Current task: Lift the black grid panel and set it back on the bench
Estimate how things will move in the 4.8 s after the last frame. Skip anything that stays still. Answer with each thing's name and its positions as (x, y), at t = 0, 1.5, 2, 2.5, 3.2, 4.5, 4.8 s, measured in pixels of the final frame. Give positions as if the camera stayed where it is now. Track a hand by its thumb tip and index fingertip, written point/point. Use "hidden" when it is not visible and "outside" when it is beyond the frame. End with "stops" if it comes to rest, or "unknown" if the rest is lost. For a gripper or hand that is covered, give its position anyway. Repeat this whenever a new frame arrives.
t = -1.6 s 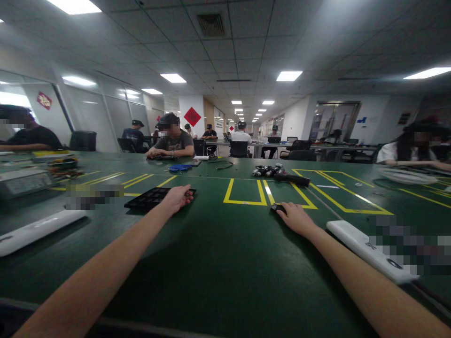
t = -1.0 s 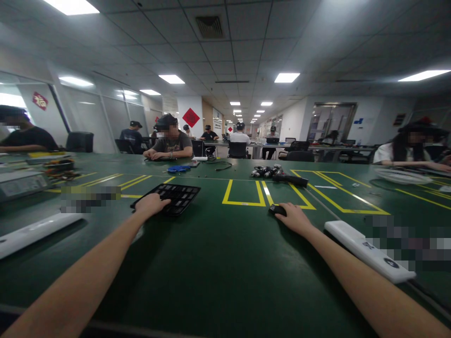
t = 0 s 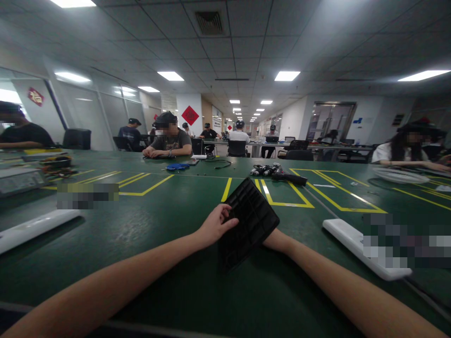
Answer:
black grid panel: (247, 221) (247, 222) (246, 222) (244, 219) (152, 199) (154, 199) (158, 197)
left hand: (235, 218)/(232, 210) (233, 217)/(230, 220) (229, 213)/(227, 214) (229, 221)/(226, 214) (168, 190)/(168, 191) (177, 185)/(179, 188) (161, 195)/(150, 200)
right hand: (244, 230)/(234, 218) (244, 231)/(233, 221) (243, 231)/(233, 219) (242, 230)/(235, 219) (266, 212)/(268, 197) (269, 210)/(269, 207) (269, 210)/(270, 206)

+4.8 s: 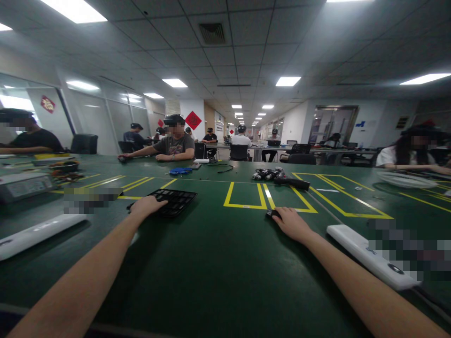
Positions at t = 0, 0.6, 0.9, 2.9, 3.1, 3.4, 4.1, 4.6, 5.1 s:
black grid panel: (165, 202) (171, 202) (221, 199) (249, 228) stops
small black plastic part: (274, 214) (262, 216) (252, 217) hidden hidden hidden hidden hidden hidden
left hand: (168, 200)/(157, 205) (177, 202)/(168, 208) (214, 201)/(213, 203) (232, 219)/(228, 224) (234, 218)/(230, 227) (235, 221)/(231, 224) (234, 223)/(232, 227) (232, 229)/(232, 227) (237, 237)/(234, 223)
right hand: (273, 215)/(273, 211) (261, 219)/(260, 211) (254, 223)/(251, 212) unknown

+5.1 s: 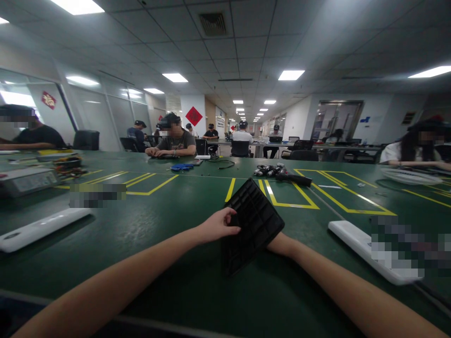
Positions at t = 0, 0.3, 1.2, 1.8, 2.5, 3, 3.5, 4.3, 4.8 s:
black grid panel: (252, 223) (244, 206) (172, 197) (172, 197) (172, 197) (175, 198) (172, 197) (254, 218) (253, 220)
left hand: (239, 231)/(237, 217) (230, 209)/(225, 204) (209, 210)/(220, 206) (242, 242)/(243, 240) (191, 186)/(194, 191) (176, 199)/(165, 203) (175, 198)/(164, 201) (245, 222)/(241, 214) (227, 215)/(228, 210)
right hand: (247, 233)/(235, 223) (253, 221)/(247, 210) (252, 223)/(254, 207) (275, 206)/(275, 196) (285, 208)/(288, 205) (284, 208)/(288, 205) (286, 209)/(288, 204) (255, 228)/(246, 218) (250, 231)/(239, 216)

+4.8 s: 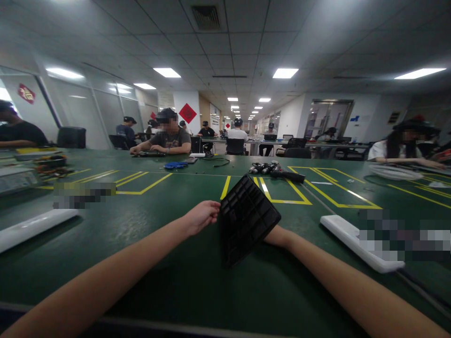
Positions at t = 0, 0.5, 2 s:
left hand: (221, 212)/(222, 208) (232, 211)/(227, 215) (232, 214)/(230, 213)

